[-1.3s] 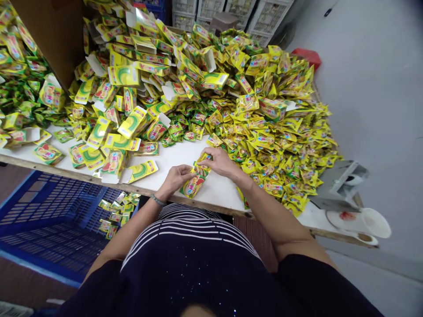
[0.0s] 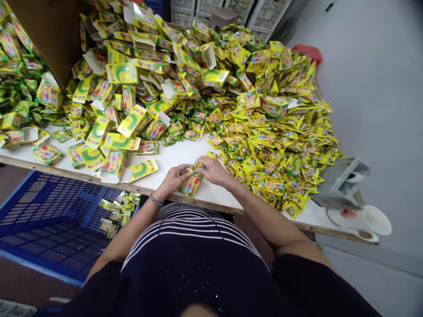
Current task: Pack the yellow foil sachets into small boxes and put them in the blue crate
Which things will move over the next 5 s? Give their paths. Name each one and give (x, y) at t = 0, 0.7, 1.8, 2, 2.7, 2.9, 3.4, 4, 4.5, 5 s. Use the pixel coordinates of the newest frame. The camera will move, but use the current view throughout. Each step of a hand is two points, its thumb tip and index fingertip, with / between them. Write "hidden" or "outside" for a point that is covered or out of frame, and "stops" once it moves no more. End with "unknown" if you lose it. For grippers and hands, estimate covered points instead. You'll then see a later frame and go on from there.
left hand: (196, 175)/(196, 170) (194, 177)/(191, 170) (192, 178)/(187, 169) (188, 177)/(181, 166) (188, 177)/(179, 170) (188, 177)/(179, 170) (188, 179)/(180, 170) (188, 179)/(185, 168) (188, 178)/(185, 168) (188, 179)/(181, 168)
right hand: (195, 169)/(194, 168) (196, 170)/(196, 167) (191, 172)/(185, 164) (196, 165)/(196, 163) (188, 173)/(189, 174) (186, 175)/(188, 175) (188, 171)/(185, 173) (190, 172)/(186, 173) (190, 179)/(190, 170) (187, 179)/(185, 173)

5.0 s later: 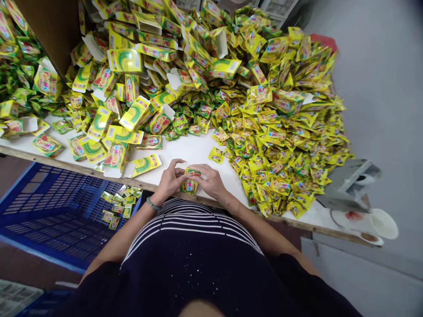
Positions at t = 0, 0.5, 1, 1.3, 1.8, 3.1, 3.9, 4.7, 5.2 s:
small yellow-green box: (190, 181) (179, 181) hidden hidden hidden hidden hidden hidden hidden
small yellow-green box: (146, 164) (146, 164) (146, 164) (146, 164) (146, 164) (142, 170) (206, 188) (191, 183) (182, 184)
yellow foil sachet: (217, 155) (217, 155) (198, 156) (202, 157) (209, 151) (209, 159) (210, 165) (192, 163) (183, 170)
green foil sachet: hidden hidden hidden hidden (180, 144) (198, 160) (202, 167) (187, 167) hidden
left hand: (193, 177)/(185, 165) (179, 175)/(173, 166) (159, 142)/(159, 144) (182, 127)/(179, 124) (187, 143)/(181, 143) (152, 170)/(151, 153) (208, 175)/(199, 169) (199, 176)/(192, 167) (194, 177)/(186, 173)
right hand: (191, 176)/(189, 169) (202, 164)/(201, 158) (194, 158)/(193, 156) (197, 162)/(200, 147) (206, 155)/(200, 149) (200, 157)/(201, 154) (203, 166)/(202, 165) (190, 165)/(189, 165) (184, 168)/(185, 168)

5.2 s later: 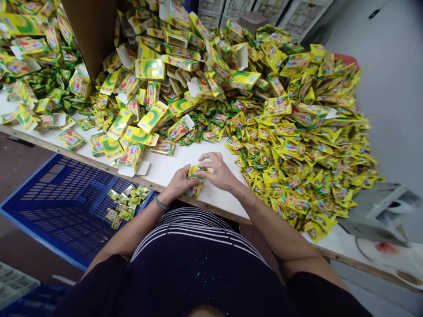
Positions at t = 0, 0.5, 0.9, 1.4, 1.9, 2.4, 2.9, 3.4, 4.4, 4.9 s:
yellow foil sachet: hidden hidden hidden hidden hidden hidden hidden (218, 146) (222, 153) (211, 156)
green foil sachet: hidden hidden hidden hidden hidden hidden hidden hidden (209, 141) (205, 157)
left hand: (204, 181)/(197, 175) (191, 176)/(183, 164) (191, 176)/(187, 165) (193, 176)/(185, 167) (194, 177)/(188, 166) (194, 177)/(191, 166) (194, 176)/(193, 171) unknown
right hand: (195, 171)/(196, 171) (194, 169)/(193, 168) (196, 173)/(195, 167) (194, 172)/(192, 175) (193, 168)/(194, 171) (194, 169)/(194, 172) (196, 175)/(190, 173) (217, 152)/(217, 142) (222, 155)/(218, 153) (211, 153)/(209, 151)

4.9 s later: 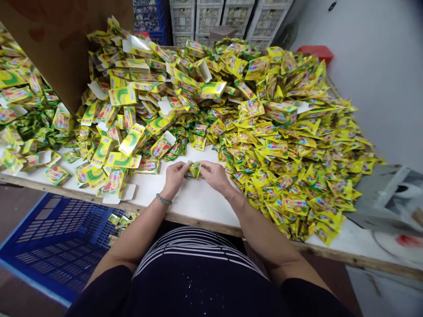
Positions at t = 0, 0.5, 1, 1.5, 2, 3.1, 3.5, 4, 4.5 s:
green foil sachet: (190, 172) (190, 169) (191, 166) (190, 162) (185, 162) (183, 171) (185, 175) (192, 173) (195, 168)
left hand: (192, 162)/(189, 170) (188, 161)/(187, 169) (193, 161)/(188, 166) (194, 161)/(187, 161) (189, 163)/(183, 164) (189, 161)/(185, 167) (194, 167)/(188, 167) (197, 166)/(193, 167) (169, 151)/(164, 140)

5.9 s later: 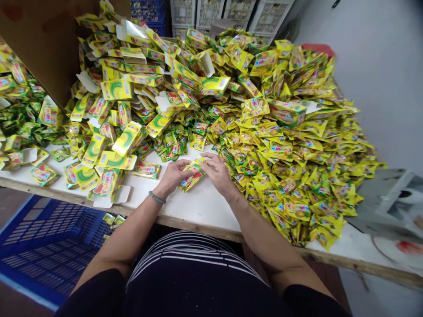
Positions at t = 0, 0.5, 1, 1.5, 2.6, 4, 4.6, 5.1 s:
left hand: (199, 174)/(196, 166) (198, 170)/(194, 163) (199, 169)/(193, 156) (194, 164)/(188, 157) (197, 167)/(193, 159) (189, 160)/(188, 156) (122, 201)/(122, 180) (159, 176)/(159, 164)
right hand: (199, 162)/(198, 168) (199, 161)/(196, 169) (196, 161)/(193, 162) (196, 164)/(194, 156) (199, 162)/(195, 163) (195, 167)/(188, 158) (182, 158)/(175, 147) (198, 157)/(196, 152)

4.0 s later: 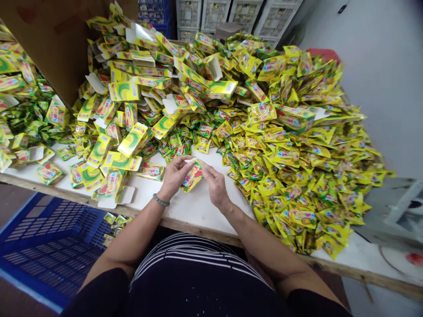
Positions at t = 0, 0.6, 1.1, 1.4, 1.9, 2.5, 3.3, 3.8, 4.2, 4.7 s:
small yellow-green box: (151, 172) (151, 172) (159, 173) (175, 171) (178, 182) (186, 180) (179, 176) (182, 180) stops
yellow foil sachet: hidden hidden hidden hidden (202, 150) (207, 162) (187, 164) (190, 167) (189, 172) (187, 170)
left hand: (195, 163)/(193, 159) (128, 203)/(128, 181) (163, 178)/(163, 165) (180, 171)/(175, 154) (169, 170)/(158, 177) (191, 180)/(186, 174) (184, 168)/(180, 166) (190, 172)/(188, 170) (192, 178)/(190, 168) (191, 174)/(188, 167)
right hand: (201, 170)/(194, 161) (186, 160)/(179, 148) (202, 159)/(200, 154) (206, 151)/(202, 147) (204, 153)/(199, 146) (206, 161)/(207, 160) (198, 159)/(201, 155) (197, 163)/(205, 164) (193, 165)/(198, 169) (193, 166)/(195, 165)

